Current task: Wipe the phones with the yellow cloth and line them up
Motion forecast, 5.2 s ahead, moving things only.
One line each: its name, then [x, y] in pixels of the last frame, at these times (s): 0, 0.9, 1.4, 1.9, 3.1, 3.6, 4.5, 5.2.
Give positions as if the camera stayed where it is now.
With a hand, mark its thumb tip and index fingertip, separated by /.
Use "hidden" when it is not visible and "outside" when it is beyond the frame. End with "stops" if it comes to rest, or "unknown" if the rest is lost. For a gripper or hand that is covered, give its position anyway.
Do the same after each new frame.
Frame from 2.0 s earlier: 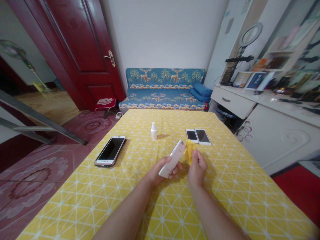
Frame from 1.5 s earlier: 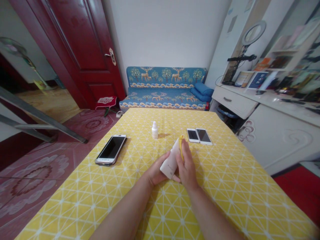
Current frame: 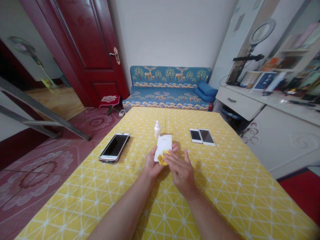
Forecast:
yellow cloth: [163, 158] [184, 154] [182, 155] [182, 154] [173, 155] [173, 155] [173, 154] [189, 152]
white-backed smartphone: [163, 148] [165, 146] [204, 136] [222, 138] stops
pink-backed smartphone with white front: [115, 146] [115, 146] [115, 146] [115, 146] [115, 146] [117, 143] [137, 135] [170, 153]
left hand: [160, 146]/[172, 144] [168, 149]/[158, 135] [173, 154]/[172, 143] [172, 153]/[175, 150] [153, 143]/[154, 138] [125, 147]/[115, 142] [151, 140]/[132, 127] [170, 152]/[171, 148]
right hand: [173, 165]/[162, 159] [171, 161]/[170, 153] [212, 146]/[214, 142] [230, 144]/[229, 143] [178, 158]/[173, 155] [177, 159]/[173, 155] [177, 159]/[173, 156] [196, 150]/[194, 149]

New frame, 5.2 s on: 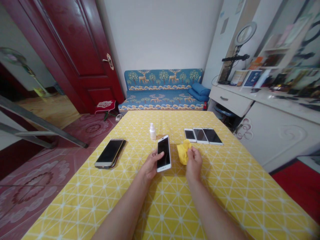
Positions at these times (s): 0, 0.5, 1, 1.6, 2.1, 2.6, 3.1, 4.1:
yellow cloth: [183, 151] [173, 148] [168, 149] [167, 151] [158, 156] [168, 144] [183, 141] [160, 149]
pink-backed smartphone with white front: [163, 153] [168, 150] [167, 150] [165, 149] [161, 146] [169, 152] [174, 162] [167, 148]
left hand: [165, 153]/[166, 149] [162, 151]/[165, 145] [161, 148]/[170, 148] [161, 149]/[165, 144] [157, 147]/[164, 146] [167, 152]/[168, 142] [174, 160]/[179, 151] [167, 155]/[169, 153]
right hand: [190, 149]/[189, 148] [177, 152]/[175, 147] [173, 154]/[169, 149] [172, 156]/[167, 149] [162, 165]/[158, 153] [167, 158]/[170, 143] [179, 152]/[186, 139] [167, 161]/[163, 149]

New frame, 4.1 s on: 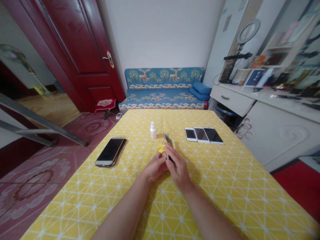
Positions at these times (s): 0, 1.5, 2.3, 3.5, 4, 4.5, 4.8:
yellow cloth: [162, 148] [174, 144] [183, 145] [160, 147] [153, 165] [168, 147] [176, 145]
pink-backed smartphone with white front: [169, 147] [169, 149] [171, 163] [165, 149] [160, 151] [165, 154] [164, 156]
left hand: [168, 154]/[170, 152] [164, 149]/[165, 141] [165, 156]/[170, 150] [165, 149]/[172, 150] [157, 150]/[171, 150] [160, 149]/[170, 147] [161, 148]/[174, 152]
right hand: [168, 160]/[164, 148] [179, 154]/[177, 145] [189, 152]/[186, 146] [166, 162]/[162, 149] [164, 170]/[154, 172] [175, 155]/[168, 150] [177, 152]/[175, 144]

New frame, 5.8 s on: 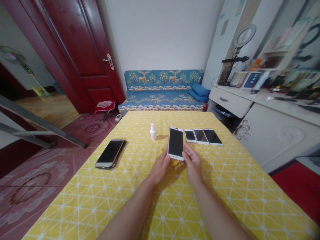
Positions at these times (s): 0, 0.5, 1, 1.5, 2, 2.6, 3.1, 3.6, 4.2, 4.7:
yellow cloth: [175, 162] [171, 156] [171, 155] [171, 155] [171, 154] [166, 155] [166, 155] [166, 156] [181, 150] [160, 162]
pink-backed smartphone with white front: [176, 143] [196, 159] [194, 157] [192, 154] [193, 152] [196, 153] stops
large gold smartphone: [110, 153] [110, 153] [110, 153] [110, 153] [110, 153] [112, 151] [113, 149] [120, 137] [166, 154] [164, 151]
left hand: [171, 157]/[172, 148] [176, 164]/[179, 161] [175, 164]/[179, 160] [174, 163]/[179, 160] [175, 162]/[177, 156] [146, 147]/[147, 140] [119, 151]/[106, 147] [134, 140]/[112, 132] [161, 150]/[170, 150] [158, 150]/[165, 153]
right hand: [182, 151]/[184, 144] [204, 163]/[202, 156] [191, 168]/[196, 156] [192, 165]/[191, 154] [191, 163]/[190, 152] [168, 161]/[165, 154] [168, 162]/[165, 155] [169, 161]/[165, 155] [188, 151]/[185, 147] [169, 166]/[162, 164]

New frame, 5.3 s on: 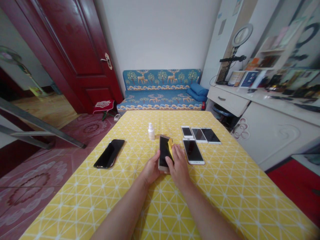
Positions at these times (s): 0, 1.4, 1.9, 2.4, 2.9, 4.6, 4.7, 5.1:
yellow cloth: [171, 147] [160, 154] [154, 160] [165, 153] [177, 145] [144, 171] [148, 169] [166, 149]
large gold smartphone: [166, 153] [163, 148] [159, 147] [161, 148] [167, 159] [158, 153] [157, 153] [158, 159]
left hand: [161, 150]/[170, 152] [154, 148]/[170, 152] [155, 147]/[169, 151] [155, 148]/[161, 146] [165, 154]/[168, 147] [160, 155]/[164, 150] [157, 150]/[165, 146] [154, 148]/[169, 148]
right hand: [168, 157]/[172, 145] [165, 164]/[159, 154] [164, 169]/[156, 163] [173, 161]/[167, 155] [182, 156]/[179, 147] [159, 174]/[148, 175] [161, 173]/[151, 173] [176, 157]/[168, 150]

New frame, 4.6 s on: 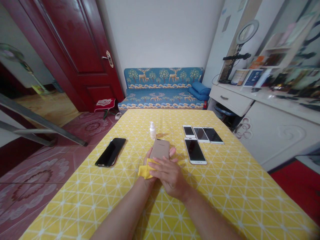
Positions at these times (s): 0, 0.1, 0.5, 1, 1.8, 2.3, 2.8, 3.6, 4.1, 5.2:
yellow cloth: [146, 171] [149, 168] [168, 148] [172, 155] [177, 165] [177, 165] [177, 165] [177, 165] [176, 165] [159, 166]
large gold smartphone: [160, 152] [159, 152] [160, 158] [160, 148] [218, 155] [223, 155] [218, 154] [211, 152] stops
left hand: [162, 155]/[166, 150] [159, 149]/[166, 146] [156, 147]/[171, 148] [159, 149]/[151, 138] [173, 160]/[176, 155] [171, 159]/[174, 154] [171, 158]/[174, 154] [170, 157]/[174, 154] [170, 157]/[174, 154] [121, 150]/[108, 145]
right hand: [160, 174]/[149, 174] [163, 173]/[153, 172] [178, 157]/[170, 149] [170, 160]/[167, 150] [228, 165]/[230, 164] [231, 164]/[235, 162] unknown

